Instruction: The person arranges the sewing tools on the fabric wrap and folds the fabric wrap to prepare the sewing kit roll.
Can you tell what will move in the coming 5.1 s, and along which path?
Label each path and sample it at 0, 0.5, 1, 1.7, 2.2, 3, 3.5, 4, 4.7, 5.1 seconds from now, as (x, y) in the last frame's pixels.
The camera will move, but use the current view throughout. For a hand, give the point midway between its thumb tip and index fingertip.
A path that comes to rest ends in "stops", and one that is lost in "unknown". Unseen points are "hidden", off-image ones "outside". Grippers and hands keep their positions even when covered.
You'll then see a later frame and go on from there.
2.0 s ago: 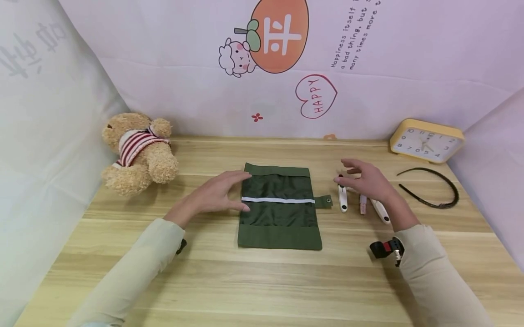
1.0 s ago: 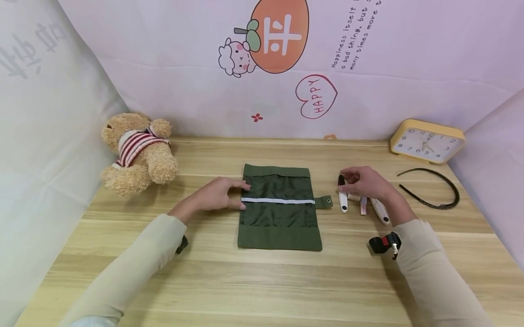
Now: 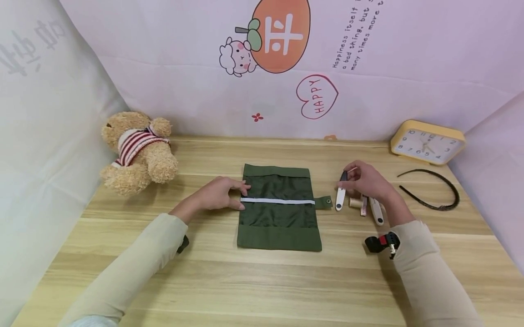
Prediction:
white thread snips with black cap: (341, 191) (341, 183) (335, 180) (319, 165) (308, 167) (281, 172) (272, 175) (265, 174) (257, 174) (253, 181)
right hand: (346, 178) (345, 168) (340, 164) (325, 151) (314, 152) (289, 156) (279, 159) (272, 160) (266, 160) (262, 167)

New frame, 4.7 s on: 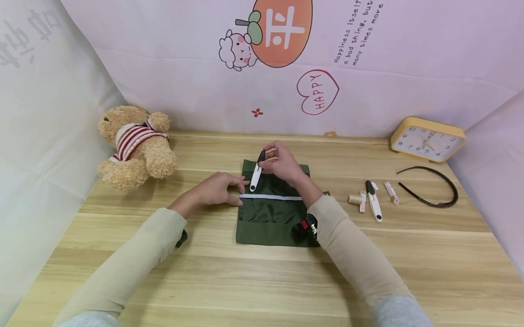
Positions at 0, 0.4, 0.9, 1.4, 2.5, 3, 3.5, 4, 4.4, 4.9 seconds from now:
white thread snips with black cap: (257, 171) (253, 177) (251, 181) (250, 184) (248, 195) (248, 199) stops
left hand: (248, 201) (248, 201) (248, 201) (248, 202) (249, 201) (248, 201) (249, 200) (253, 192) (263, 191) (264, 197)
right hand: (266, 156) (262, 163) (260, 167) (259, 170) (255, 181) (254, 185) (259, 180) (291, 172) (310, 175) (330, 182)

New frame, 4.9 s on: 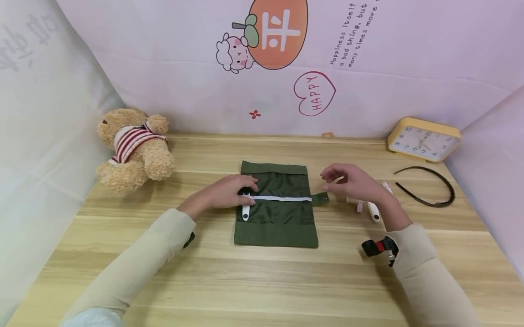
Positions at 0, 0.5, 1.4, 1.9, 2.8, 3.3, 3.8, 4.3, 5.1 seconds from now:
beige thread spool: (351, 200) (351, 200) (351, 199) (349, 198) (335, 185) (320, 180) (304, 179) (292, 180) (278, 179)
right hand: (327, 182) (342, 182) (352, 195) (351, 197) (339, 182) (323, 178) (307, 177) (296, 179) (281, 176)

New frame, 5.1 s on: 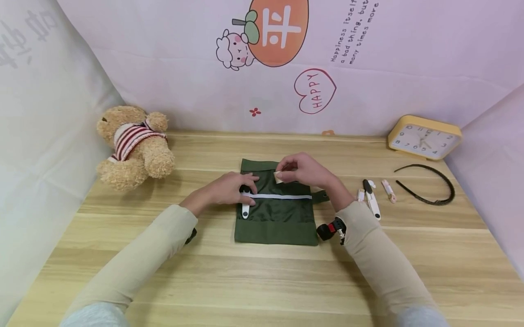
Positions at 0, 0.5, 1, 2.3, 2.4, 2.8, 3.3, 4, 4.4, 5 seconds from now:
beige thread spool: (278, 177) (268, 181) (261, 185) (260, 189) (260, 189) (261, 189) (260, 193) stops
left hand: (261, 200) (260, 200) (260, 200) (259, 200) (259, 200) (259, 200) (260, 200) (260, 201) (261, 198) (269, 191)
right hand: (281, 174) (272, 180) (268, 185) (266, 187) (266, 186) (266, 185) (267, 188) (266, 192) (272, 185) (307, 174)

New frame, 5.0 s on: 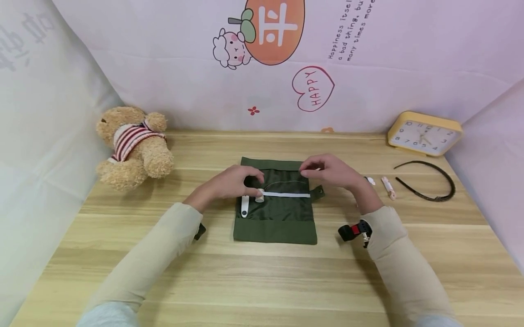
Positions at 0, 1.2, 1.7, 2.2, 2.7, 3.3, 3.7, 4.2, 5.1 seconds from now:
white thread snips with black cap: (370, 196) (370, 196) (370, 196) (368, 196) (368, 195) (364, 182) (354, 178) (337, 174) (310, 169)
right hand: (306, 172) (369, 174) (372, 182) (366, 184) (369, 181) (366, 166) (357, 164) (341, 160) (314, 154)

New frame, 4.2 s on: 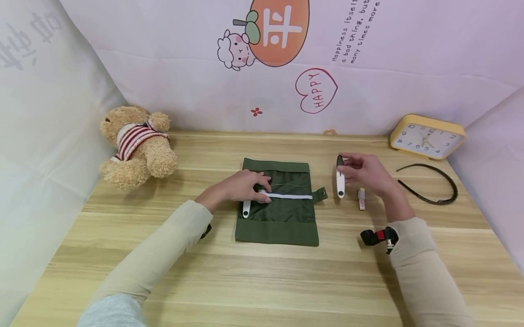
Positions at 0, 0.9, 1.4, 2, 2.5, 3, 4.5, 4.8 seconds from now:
white thread snips with black cap: (340, 176) (313, 170) (296, 166) (288, 169) (281, 170) (279, 175) (275, 193) (275, 196)
right hand: (344, 162) (316, 155) (300, 150) (292, 153) (285, 153) (283, 160) (279, 179) (280, 182)

